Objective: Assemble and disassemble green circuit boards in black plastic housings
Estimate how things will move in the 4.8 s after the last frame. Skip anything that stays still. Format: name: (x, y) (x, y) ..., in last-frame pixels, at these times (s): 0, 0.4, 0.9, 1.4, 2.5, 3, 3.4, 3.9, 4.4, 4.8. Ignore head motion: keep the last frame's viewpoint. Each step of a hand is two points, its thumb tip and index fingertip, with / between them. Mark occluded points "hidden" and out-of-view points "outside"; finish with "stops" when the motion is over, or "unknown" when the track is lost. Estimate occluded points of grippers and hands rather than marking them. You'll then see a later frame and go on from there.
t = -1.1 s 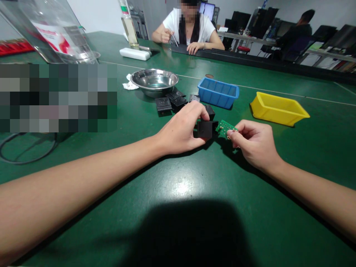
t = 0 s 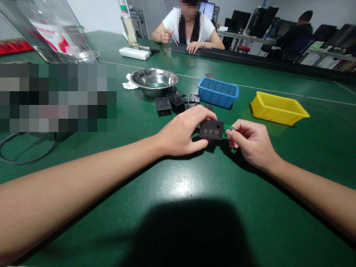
black plastic SPD housing: (212, 131) (211, 133) (210, 139) (210, 139) (211, 141) (207, 134) (200, 128) (203, 126) (206, 126) (206, 128)
green circuit board: (228, 131) (226, 134) (224, 138) (224, 137) hidden (224, 135) (220, 134) (217, 139) (212, 146) (210, 149)
left hand: (204, 137)/(215, 125) (212, 144)/(219, 129) (210, 146)/(219, 134) (212, 146)/(219, 133) (213, 147)/(219, 135) (208, 141)/(215, 128) (207, 130)/(210, 126) (205, 135)/(203, 120) (198, 134)/(201, 123) (196, 134)/(203, 122)
right hand: (221, 133)/(231, 140) (219, 138)/(227, 144) (220, 137)/(226, 147) (221, 139)/(226, 145) (222, 141)/(226, 148) (226, 134)/(230, 142) (227, 134)/(231, 141) (224, 138)/(227, 146) (222, 151)/(220, 147) (221, 152)/(220, 152)

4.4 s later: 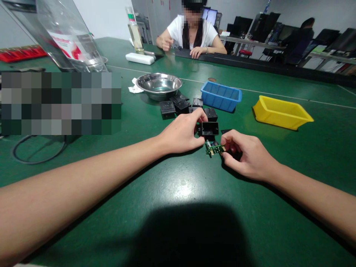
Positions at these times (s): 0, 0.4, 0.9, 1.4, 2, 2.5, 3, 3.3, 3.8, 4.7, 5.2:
black plastic SPD housing: (209, 129) (210, 131) (212, 128) (213, 128) (213, 141) (212, 141) (200, 128) (199, 130) (202, 133) stops
green circuit board: (215, 149) (213, 152) (222, 151) (232, 135) (227, 146) (226, 145) (225, 134) (223, 132) (222, 137) stops
left hand: (201, 137)/(205, 127) (199, 137)/(207, 125) (205, 137)/(207, 126) (211, 138)/(212, 126) (218, 151)/(214, 137) (218, 152)/(215, 137) (208, 136)/(202, 123) (204, 138)/(202, 128) (208, 147)/(208, 132) stops
right hand: (226, 154)/(224, 150) (224, 155)/(224, 155) (225, 147)/(229, 150) (231, 132)/(234, 132) (223, 142)/(226, 141) (224, 139)/(227, 138) (228, 133)/(231, 133) (228, 132)/(232, 134) (226, 137)/(233, 138) stops

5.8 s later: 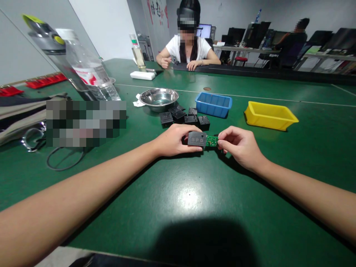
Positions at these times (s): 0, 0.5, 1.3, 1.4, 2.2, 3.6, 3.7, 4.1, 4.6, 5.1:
flat black plastic cover: (221, 137) (221, 137) (221, 137) (221, 137) (224, 134) (209, 141) (210, 140) (209, 139) (211, 139) (209, 143)
left hand: (202, 152)/(202, 138) (203, 151)/(202, 138) (197, 141)/(201, 130) (196, 140)/(201, 129) (192, 139)/(198, 130) (206, 149)/(204, 135) (205, 148)/(204, 134) (206, 148)/(203, 136) (203, 141)/(203, 138) (208, 153)/(207, 133)
right hand: (216, 142)/(220, 142) (216, 144)/(219, 143) (225, 139)/(219, 137) (224, 142)/(217, 132) (227, 129)/(222, 129) (209, 151)/(213, 137) (210, 150)/(213, 136) (210, 149)/(213, 136) (211, 149)/(214, 137) (212, 142)/(218, 151)

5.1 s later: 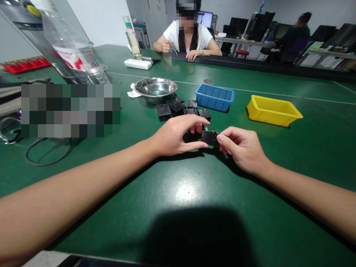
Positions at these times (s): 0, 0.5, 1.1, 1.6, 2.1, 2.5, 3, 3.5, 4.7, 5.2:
left hand: (209, 148)/(208, 127) (208, 143)/(205, 128) (208, 144)/(206, 128) (208, 140)/(204, 136) (208, 136)/(203, 136) (209, 148)/(209, 133) (207, 145)/(208, 132) stops
right hand: (214, 136)/(219, 146) (215, 140)/(217, 126) (213, 142)/(216, 129) (213, 139)/(218, 137) (211, 141)/(215, 139) (213, 136)/(220, 140) (215, 135)/(219, 136) (213, 145)/(216, 132) (210, 146)/(214, 130) (211, 145)/(213, 131)

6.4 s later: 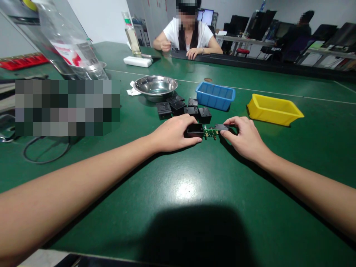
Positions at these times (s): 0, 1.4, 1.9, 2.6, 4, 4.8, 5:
green circuit board: (211, 133) (211, 133) (215, 135) (211, 140) (212, 136) stops
flat black plastic cover: (222, 128) hidden hidden (218, 127) (220, 128) (223, 122) (223, 120)
right hand: (222, 131)/(223, 127) (213, 140)/(208, 132) (220, 138)/(213, 133) (222, 144)/(218, 148) (226, 132)/(219, 126) (226, 120)/(225, 119) (225, 122)/(227, 117)

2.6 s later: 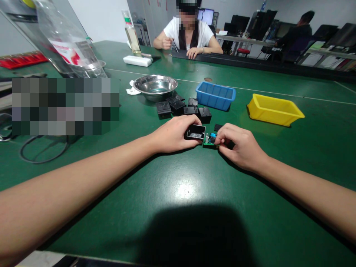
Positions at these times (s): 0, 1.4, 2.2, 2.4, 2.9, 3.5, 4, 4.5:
flat black plastic cover: (219, 128) (220, 128) (223, 122) (224, 121) (222, 121) (223, 122) (225, 116) (226, 118)
right hand: (222, 144)/(218, 148) (226, 133)/(220, 126) (226, 120)/(226, 119) (225, 123)/(227, 118) (224, 125)/(226, 118) (226, 122)/(226, 121) (226, 124)/(229, 118) (226, 123)/(230, 115)

